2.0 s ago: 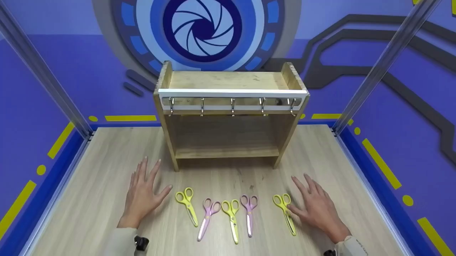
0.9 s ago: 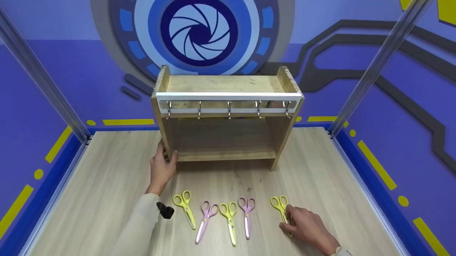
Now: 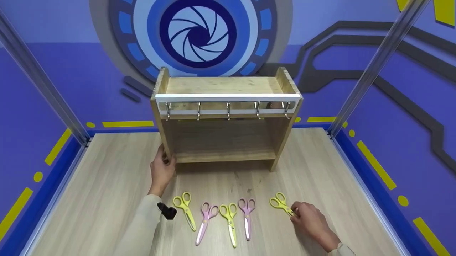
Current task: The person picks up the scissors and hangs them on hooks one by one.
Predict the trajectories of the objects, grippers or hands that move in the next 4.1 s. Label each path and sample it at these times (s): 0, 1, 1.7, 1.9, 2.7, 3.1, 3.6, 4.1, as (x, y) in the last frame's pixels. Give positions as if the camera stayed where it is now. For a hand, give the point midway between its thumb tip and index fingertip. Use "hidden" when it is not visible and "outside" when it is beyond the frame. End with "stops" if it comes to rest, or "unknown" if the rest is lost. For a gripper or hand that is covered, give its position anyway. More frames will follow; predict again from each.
yellow scissors: (285, 207) (284, 202) (285, 199) (287, 192) (291, 146) (292, 130) (288, 129) (285, 129)
right hand: (293, 217) (292, 213) (297, 207) (298, 200) (300, 157) (300, 142) (296, 142) (290, 142)

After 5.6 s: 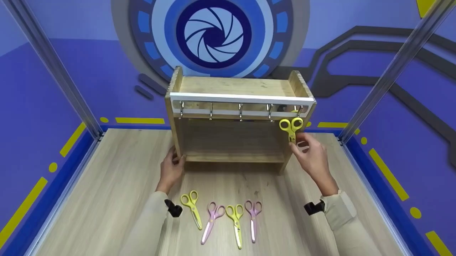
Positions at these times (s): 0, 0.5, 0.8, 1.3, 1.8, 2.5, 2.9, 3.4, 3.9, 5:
pink scissors: (254, 218) (254, 218) (254, 218) (254, 218) (254, 218) (256, 219) (267, 217) (269, 213) (269, 211) (269, 208)
right hand: (294, 144) (296, 161) (281, 182) (262, 204) (252, 220) (253, 223) (264, 223) (273, 216) (275, 216) (277, 214)

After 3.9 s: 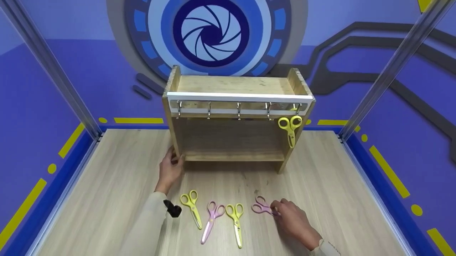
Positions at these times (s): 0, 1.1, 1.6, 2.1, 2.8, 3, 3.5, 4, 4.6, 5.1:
pink scissors: (269, 210) (268, 207) (275, 177) (278, 144) (270, 131) (270, 132) (267, 131) (265, 131) stops
right hand: (276, 215) (277, 213) (283, 185) (287, 154) (277, 144) (276, 145) (272, 145) (269, 143) stops

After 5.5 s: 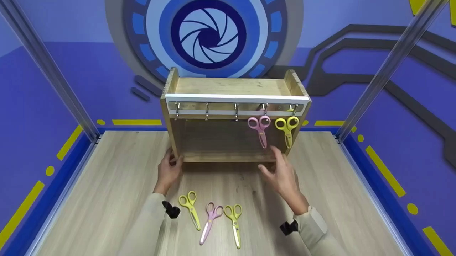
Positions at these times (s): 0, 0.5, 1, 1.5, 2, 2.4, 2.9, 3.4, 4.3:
yellow scissors: (235, 223) (235, 223) (235, 223) (235, 223) (236, 223) (240, 219) (245, 213) (246, 209) (245, 209)
right hand: (267, 159) (248, 191) (233, 217) (233, 223) (234, 224) (242, 221) (253, 216) stops

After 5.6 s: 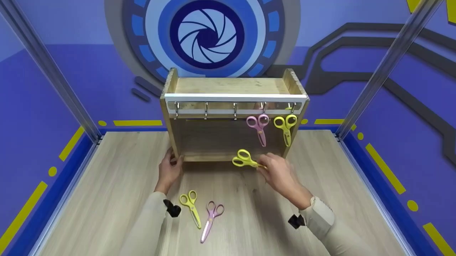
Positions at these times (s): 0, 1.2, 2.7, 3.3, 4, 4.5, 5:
yellow scissors: (250, 162) (239, 133) (233, 130) stops
right hand: (260, 170) (246, 144) (238, 141) (238, 141) (239, 144) (226, 178) (214, 204)

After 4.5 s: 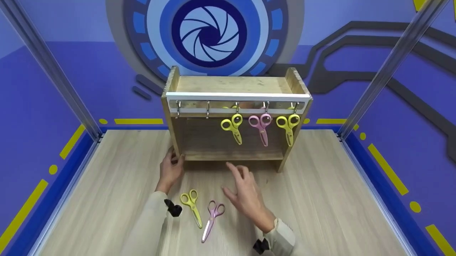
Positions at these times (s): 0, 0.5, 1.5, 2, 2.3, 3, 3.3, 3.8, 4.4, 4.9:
pink scissors: (212, 218) (212, 218) (211, 219) (212, 221) (218, 221) (218, 224) (218, 221) (218, 221) (219, 213) (223, 182)
right hand: (228, 177) (215, 204) (212, 222) (212, 224) (218, 226) (232, 222) (233, 219) (233, 219) (235, 212) (239, 184)

